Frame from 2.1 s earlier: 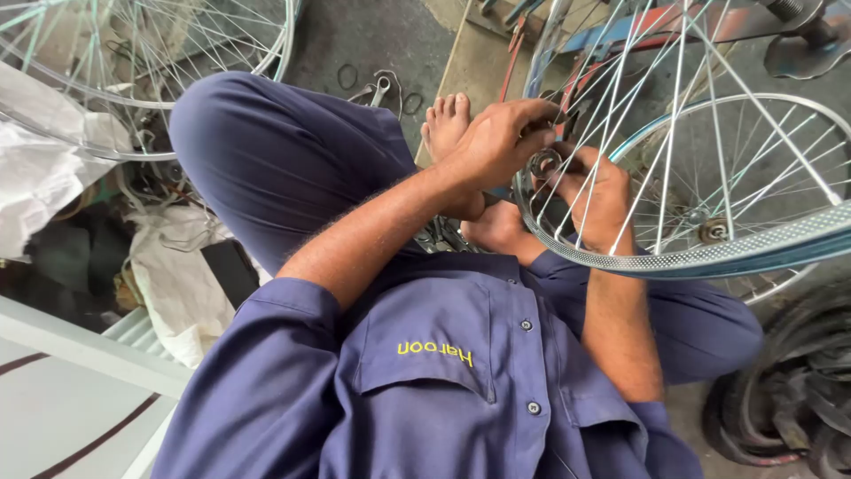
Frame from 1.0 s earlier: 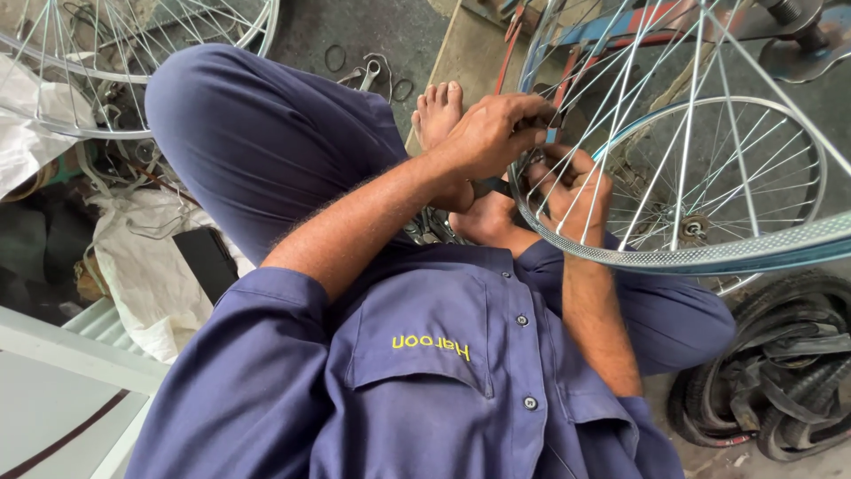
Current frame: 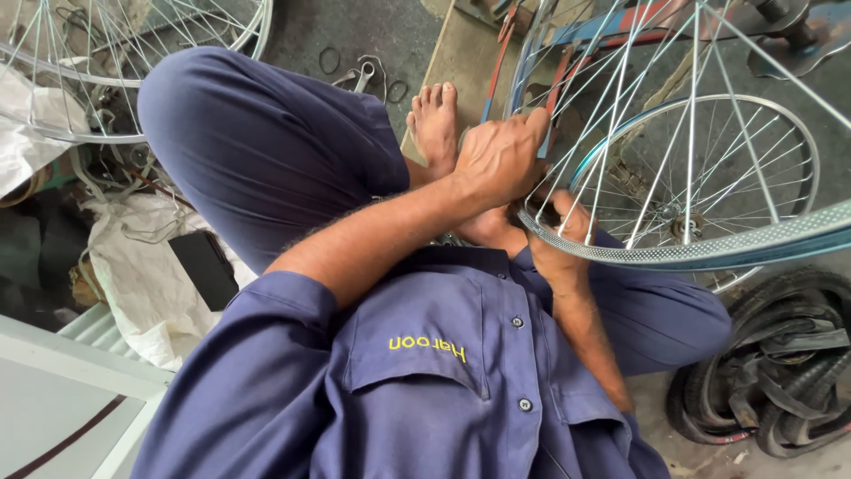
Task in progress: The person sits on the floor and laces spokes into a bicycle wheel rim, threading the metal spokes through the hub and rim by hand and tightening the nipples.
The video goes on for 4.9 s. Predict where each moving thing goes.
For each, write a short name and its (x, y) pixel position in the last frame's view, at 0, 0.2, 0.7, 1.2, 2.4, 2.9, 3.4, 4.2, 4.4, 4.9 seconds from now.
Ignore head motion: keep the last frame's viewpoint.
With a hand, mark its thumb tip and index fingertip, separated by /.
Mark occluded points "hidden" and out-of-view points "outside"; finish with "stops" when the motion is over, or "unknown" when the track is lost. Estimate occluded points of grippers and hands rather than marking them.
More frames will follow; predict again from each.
blue and silver spoked bicycle wheel: (691, 100) (697, 101) (699, 109) (686, 109) (689, 109) (680, 123) (679, 119) (671, 120) stops
round metal spoke wrench: (536, 154) (537, 151) (538, 143) (517, 165) (524, 164) (538, 175) (528, 173) (535, 168) stops
left hand: (542, 158)/(534, 130) (542, 203)/(541, 176) (544, 157)/(554, 137) (527, 186)/(530, 149) (520, 180)/(527, 149) (524, 200)/(532, 173) (525, 200)/(519, 169) (547, 142)/(540, 90) stops
right hand: (521, 206)/(533, 195) (527, 236)/(545, 228) (540, 241)/(555, 229) (541, 239)/(559, 228) (636, 253)/(650, 228) (545, 255)/(565, 232) (534, 251)/(547, 229) (538, 163)/(543, 147) (530, 161)/(529, 143) (521, 161)/(525, 148)

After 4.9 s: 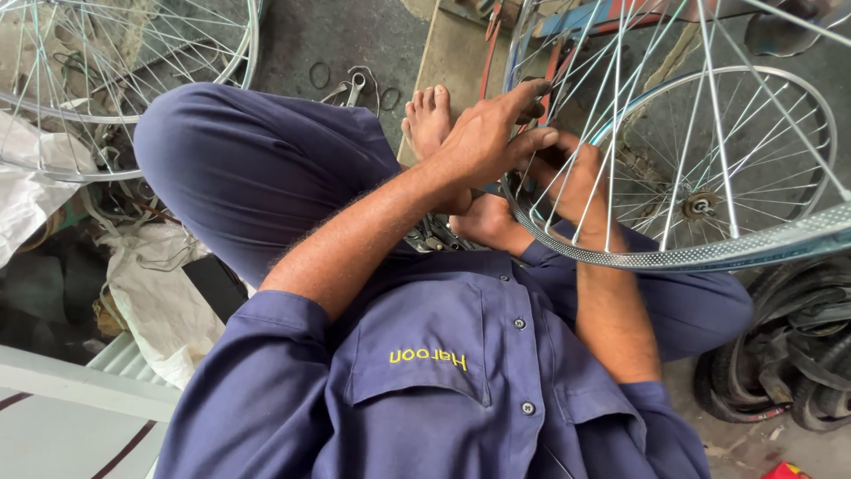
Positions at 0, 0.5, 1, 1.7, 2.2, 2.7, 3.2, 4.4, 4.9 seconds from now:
blue and silver spoked bicycle wheel: (685, 104) (680, 104) (683, 105) (669, 118) (633, 145) (613, 131) (631, 143) (675, 152) (701, 137)
round metal spoke wrench: (536, 157) (531, 188) (532, 168) (526, 165) (510, 175) (527, 214) (526, 158) (557, 164) (544, 168)
left hand: (554, 136)/(544, 79) (564, 156)/(546, 106) (549, 143)/(545, 94) (533, 120)/(535, 61) (515, 117)/(520, 62) (532, 156)/(530, 109) (541, 115)/(536, 79) (529, 253)/(548, 230) (537, 235)/(544, 202)
right hand: (525, 155)/(528, 140) (548, 200)/(538, 156) (531, 166)/(526, 153) (532, 183)/(533, 159) (539, 147)/(518, 148) (533, 220)/(511, 186) (531, 144)/(518, 135) (563, 170)/(566, 156) (552, 175)/(551, 152)

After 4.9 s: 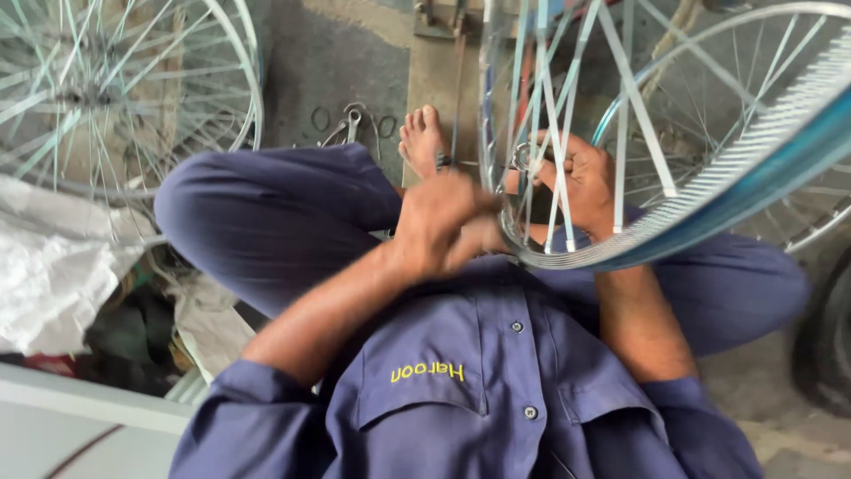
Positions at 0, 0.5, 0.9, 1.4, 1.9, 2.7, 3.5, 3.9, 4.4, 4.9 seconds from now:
blue and silver spoked bicycle wheel: (645, 100) (658, 65) (669, 66) (677, 62) (684, 52) (673, 52) (665, 61) (659, 66) (666, 66) (660, 72)
round metal spoke wrench: (524, 157) (519, 153) (521, 145) (521, 172) (536, 181) (542, 208) (538, 163) (534, 165) (529, 168) (523, 156)
left hand: (502, 230)/(501, 197) (514, 131)/(513, 113) (520, 161)/(518, 137) (532, 189)/(527, 157) (552, 196)/(531, 160) (528, 221)/(565, 187) (530, 190)/(528, 148) (559, 185)/(530, 141) (535, 206)/(524, 164) (526, 133)/(513, 79)
right hand: (533, 163)/(529, 140) (522, 162)/(521, 142) (529, 177)/(529, 150) (524, 233)/(544, 210) (532, 236)/(546, 232) (550, 240)/(570, 239) (553, 229)/(574, 231) (551, 239)/(569, 242) (564, 195)/(561, 170) (535, 164)/(537, 130)

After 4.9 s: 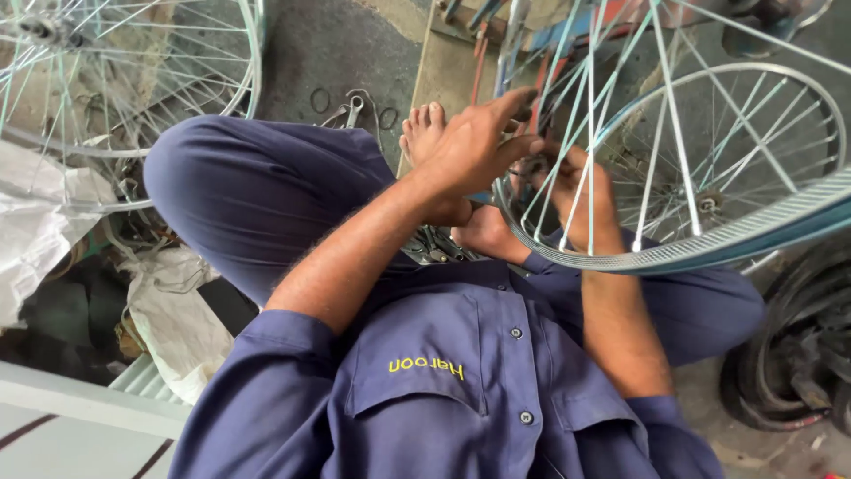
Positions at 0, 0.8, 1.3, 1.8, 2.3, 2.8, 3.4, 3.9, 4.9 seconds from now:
blue and silver spoked bicycle wheel: (672, 106) (652, 140) (649, 118) (638, 131) (587, 137) (612, 130) (625, 143) (631, 145) (521, 79)
round metal spoke wrench: (527, 166) (506, 168) (524, 169) (505, 166) (520, 162) (530, 165) (544, 169) (547, 174) (543, 179)
left hand: (538, 145)/(532, 90) (520, 151)/(516, 97) (517, 119)/(517, 57) (514, 112)/(516, 53) (517, 110)/(520, 54) (522, 115)/(516, 72) (474, 218)/(483, 192) (484, 229)/(495, 200) (478, 239)/(496, 227)
right hand: (537, 176)/(543, 143) (496, 175)/(511, 145) (528, 176)/(538, 149) (506, 178)/(507, 151) (510, 177)/(510, 157) (511, 163)/(518, 146) (554, 175)/(564, 165) (544, 192)/(559, 171) (551, 180)/(556, 164)

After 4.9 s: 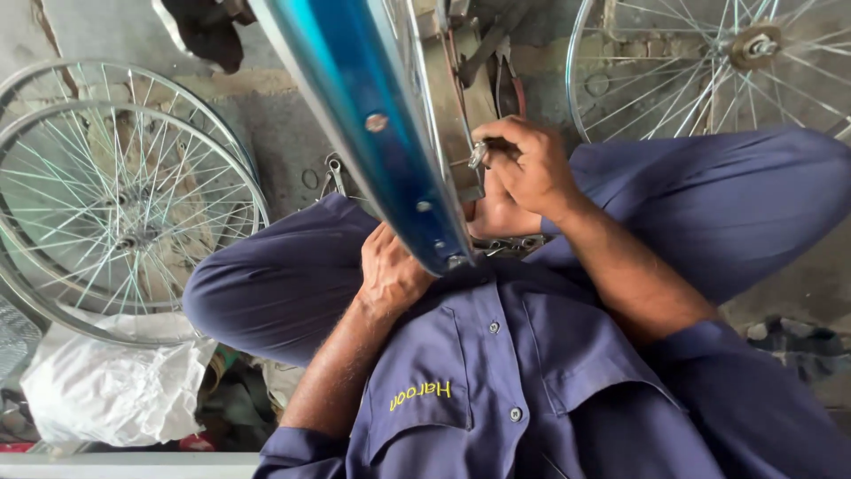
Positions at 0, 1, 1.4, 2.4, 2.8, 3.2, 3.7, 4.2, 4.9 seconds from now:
blue and silver spoked bicycle wheel: (383, 100) outside outside outside outside outside outside outside (475, 93)
round metal spoke wrench: (479, 154) (470, 146) (483, 138) (477, 116) (482, 154) (481, 164) (497, 176) (475, 190) (474, 136)
left hand: (444, 248)/(448, 231) (474, 238)/(470, 208) (485, 238)/(480, 211) (478, 222)/(474, 200) (473, 209)/(468, 186) (475, 208)/(467, 183) (478, 207)/(469, 183) (480, 232)/(475, 204) (480, 300)/(422, 266)
right hand: (489, 149)/(480, 134) (471, 150)/(464, 133) (462, 156)/(477, 134) (477, 121)/(466, 96) (486, 156)/(476, 133) (483, 166)/(472, 146) (476, 162)/(481, 141) (486, 193)/(464, 164) (478, 135)/(474, 118)

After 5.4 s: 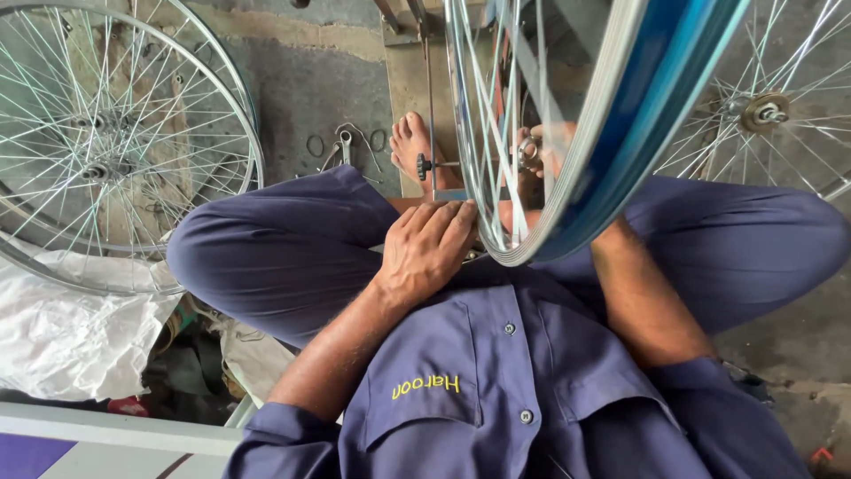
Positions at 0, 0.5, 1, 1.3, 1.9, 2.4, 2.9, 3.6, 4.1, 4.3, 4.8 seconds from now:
blue and silver spoked bicycle wheel: (578, 96) (565, 105) (594, 125) (574, 104) (542, 104) (445, 42) stops
round metal spoke wrench: (525, 150) (522, 164) (527, 163) (530, 163) (508, 158) (522, 140) (546, 109) (525, 157) (541, 172) (540, 151) hidden
left hand: (472, 233)/(471, 202) (481, 250)/(472, 212) (529, 120)/outside (489, 250)/(488, 209) (400, 196)/(390, 188) (443, 200)/(412, 203) (438, 198)/(407, 192) (442, 204)/(423, 189) (446, 209)/(448, 198) (443, 194)/(438, 182) (432, 127)/(417, 119)
right hand: (546, 150)/(534, 139) (539, 155)/(528, 149) (539, 149)/(525, 142) (540, 154)/(528, 146) (509, 156)/(505, 140) (513, 133)/(508, 123) (518, 117)/(535, 107) (509, 167)/(515, 156) (523, 179)/(531, 166) (526, 164)/(532, 154) (487, 126)/(488, 143)

